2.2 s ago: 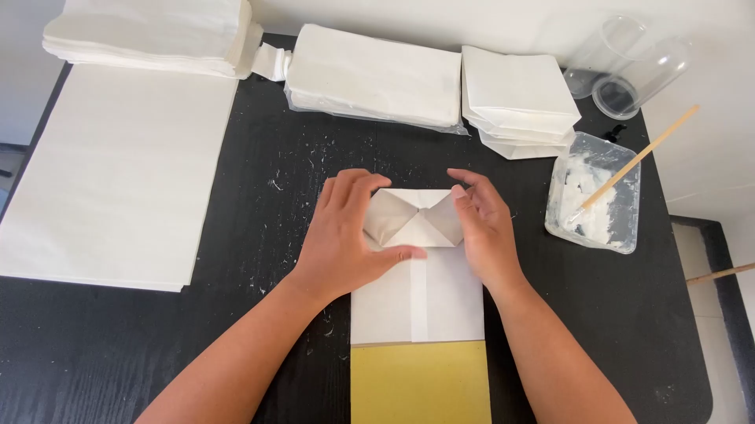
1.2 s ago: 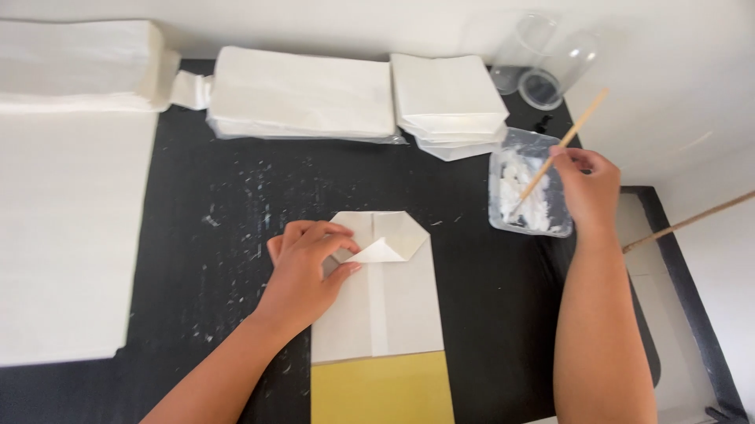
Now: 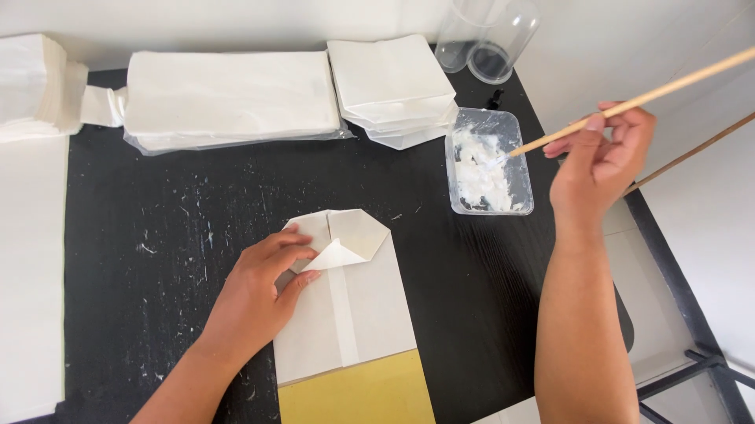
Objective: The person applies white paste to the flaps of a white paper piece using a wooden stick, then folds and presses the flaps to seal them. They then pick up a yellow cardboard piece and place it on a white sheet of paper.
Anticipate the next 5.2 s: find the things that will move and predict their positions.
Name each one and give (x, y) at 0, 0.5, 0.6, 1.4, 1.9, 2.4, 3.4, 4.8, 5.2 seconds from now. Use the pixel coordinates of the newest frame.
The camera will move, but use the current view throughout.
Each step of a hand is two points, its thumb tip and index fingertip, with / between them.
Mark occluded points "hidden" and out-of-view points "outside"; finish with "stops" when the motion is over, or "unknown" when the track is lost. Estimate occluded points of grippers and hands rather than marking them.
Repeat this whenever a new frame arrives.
wooden paste brush: (625, 106) (606, 101) (642, 101) (523, 144) (424, 181) (412, 187) (421, 191) (426, 195) (454, 176)
yellow cardboard piece: (355, 393) (346, 395) (348, 393) (335, 404) (338, 396) (315, 402) stops
left hand: (310, 275)/(314, 258) (318, 269)/(324, 251) (316, 269)/(324, 253) (352, 300)/(354, 278) (379, 339)/(371, 290) (371, 324)/(360, 285) (378, 330)/(359, 291) (378, 330)/(358, 291) (363, 350)/(336, 363)
right hand: (599, 117)/(602, 114) (581, 120)/(583, 109) (612, 111)/(615, 109) (526, 125)/(526, 136) (415, 185)/(418, 170) (395, 197)/(401, 179) (407, 202)/(407, 180) (405, 210)/(402, 193) (447, 181)/(449, 164)

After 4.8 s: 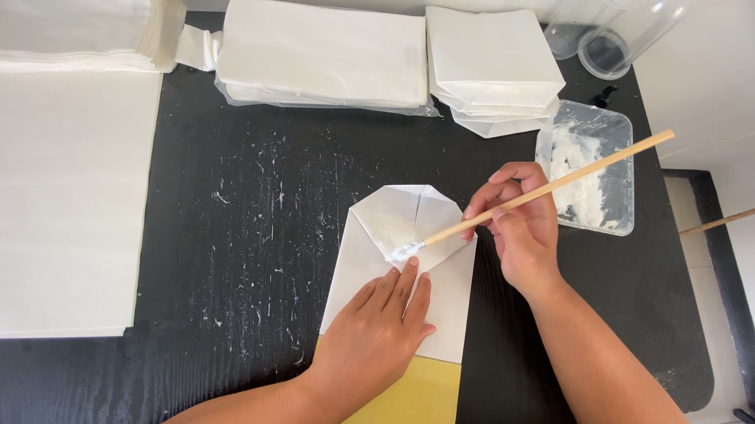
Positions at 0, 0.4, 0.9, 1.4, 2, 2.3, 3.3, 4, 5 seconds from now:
wooden paste brush: (533, 194) (566, 178) (568, 177) (578, 175) (583, 174) (582, 174) (515, 197) (510, 196) (487, 199)
white folded paper bag: (401, 272) (405, 272) (402, 273) (404, 273) (404, 288) stops
yellow cardboard piece: (399, 392) (399, 392) (399, 392) (399, 392) (441, 400) (439, 399) (433, 393) stops
left hand: (435, 324)/(423, 280) (434, 348)/(400, 353) (388, 290)/(388, 213) (390, 292)/(379, 209) (380, 287)/(366, 223) (393, 299)/(404, 238) (382, 283)/(401, 259) stops
right hand: (493, 205)/(494, 186) (547, 181)/(555, 163) (554, 170)/(562, 159) (569, 169)/(577, 151) (575, 166)/(585, 149) (576, 167)/(583, 149) (492, 211)/(484, 183) (489, 211)/(478, 182) (476, 199)/(471, 184)

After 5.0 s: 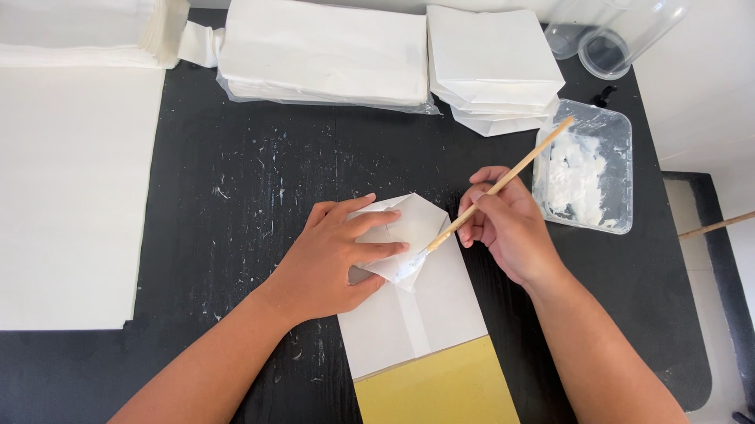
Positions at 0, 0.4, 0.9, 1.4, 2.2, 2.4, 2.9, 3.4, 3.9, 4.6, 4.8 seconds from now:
wooden paste brush: (488, 196) (495, 194) (486, 198) (506, 196) (512, 193) (499, 197) (515, 189) (520, 190) (526, 184) (528, 183) (518, 184)
right hand: (477, 195)/(472, 180) (488, 193)/(482, 177) (477, 200)/(469, 182) (495, 202)/(481, 182) (503, 198)/(492, 178) (486, 207)/(474, 188) (500, 197)/(492, 176) (505, 197)/(498, 174) (503, 197)/(504, 172) (508, 190)/(515, 166) (500, 191)/(506, 171)

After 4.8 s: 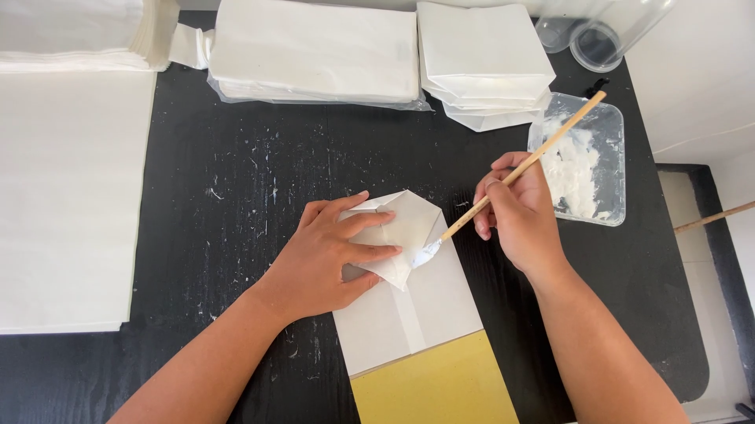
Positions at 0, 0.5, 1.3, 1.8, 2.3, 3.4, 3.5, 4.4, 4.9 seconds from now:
wooden paste brush: (510, 179) (544, 165) (558, 160) (543, 170) (693, 137) (613, 115) stops
left hand: (375, 277)/(398, 257) (374, 277)/(397, 256) (375, 277)/(396, 256) (376, 277)/(397, 256) (377, 275)/(399, 257) (377, 277)/(392, 254) (378, 276)/(391, 253) (365, 246)/(374, 232) (373, 278)/(380, 241)
right hand: (493, 186)/(498, 166) (513, 173)/(523, 156) (521, 171)/(533, 152) (514, 186)/(516, 159) (685, 128)/(688, 107) (474, 229)/(457, 228) (440, 263)/(407, 242) (411, 252)/(402, 214) (408, 259)/(399, 228)

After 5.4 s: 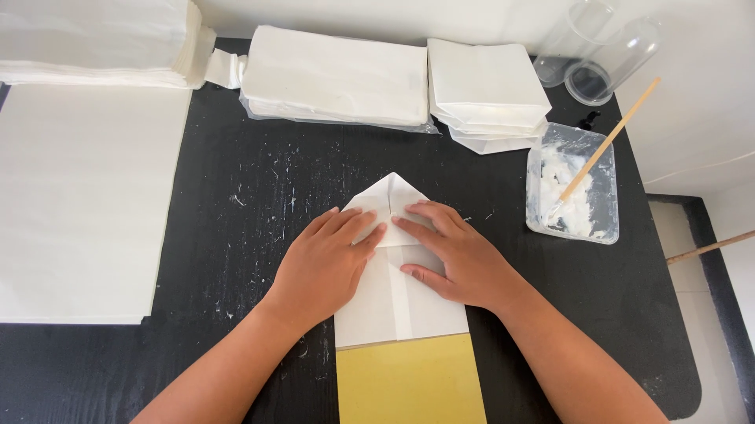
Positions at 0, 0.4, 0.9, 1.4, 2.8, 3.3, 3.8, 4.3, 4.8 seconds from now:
left hand: (370, 252)/(381, 237) (370, 259)/(371, 238) (363, 267)/(362, 250) (359, 263)/(362, 256) (355, 265)/(358, 258) (354, 265)/(358, 257) (355, 264)/(359, 257) (350, 261)/(352, 258) (388, 282)/(382, 226)
right hand: (404, 270)/(400, 229) (401, 264)/(393, 229) (428, 259)/(426, 243) (430, 257)/(425, 247) (423, 258)/(425, 245) (415, 262)/(411, 237) (408, 248)/(403, 215) (416, 255)/(405, 228) (663, 158)/(646, 146)

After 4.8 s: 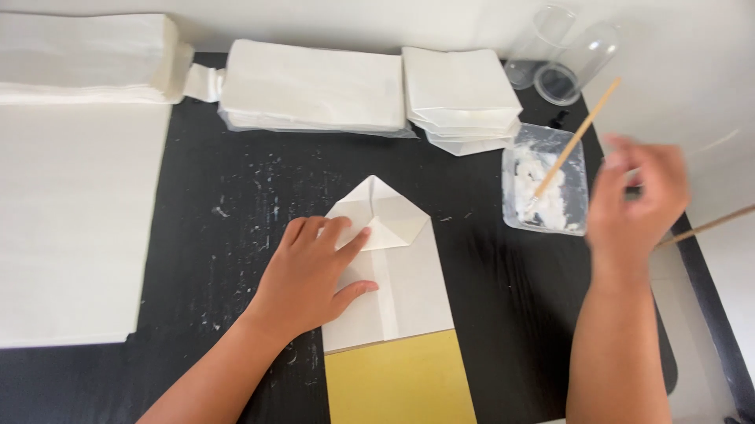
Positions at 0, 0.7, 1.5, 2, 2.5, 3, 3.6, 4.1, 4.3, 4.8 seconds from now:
wooden paste brush: (572, 144) (578, 145) (632, 133) (683, 129) (682, 130) (710, 140) (691, 133) (680, 155) (643, 155) (543, 180)
white folded paper bag: (382, 264) (383, 268) (382, 269) (383, 269) (383, 269) (382, 268) (384, 269) (389, 286) (392, 292) (389, 287)
yellow cardboard piece: (398, 380) (398, 380) (398, 380) (398, 380) (398, 380) (398, 380) (398, 380) (393, 393) (397, 396) (401, 399)
left hand: (373, 285)/(363, 231) (386, 292)/(388, 248) (385, 292)/(386, 249) (387, 294)/(387, 258) (384, 292)/(391, 254) (382, 291)/(388, 254) (382, 292)/(358, 208) (383, 322)/(357, 244) (387, 331)/(371, 257) (415, 328)/(409, 235)
right hand: (620, 152)/(605, 142) (577, 155)/(575, 139) (606, 148)/(628, 135) (636, 147)/(663, 146) (630, 147)/(658, 147) (663, 145)/(696, 150) (638, 144)/(670, 146) (691, 150)/(749, 157) (659, 146)/(685, 132) (549, 176)/(556, 176)

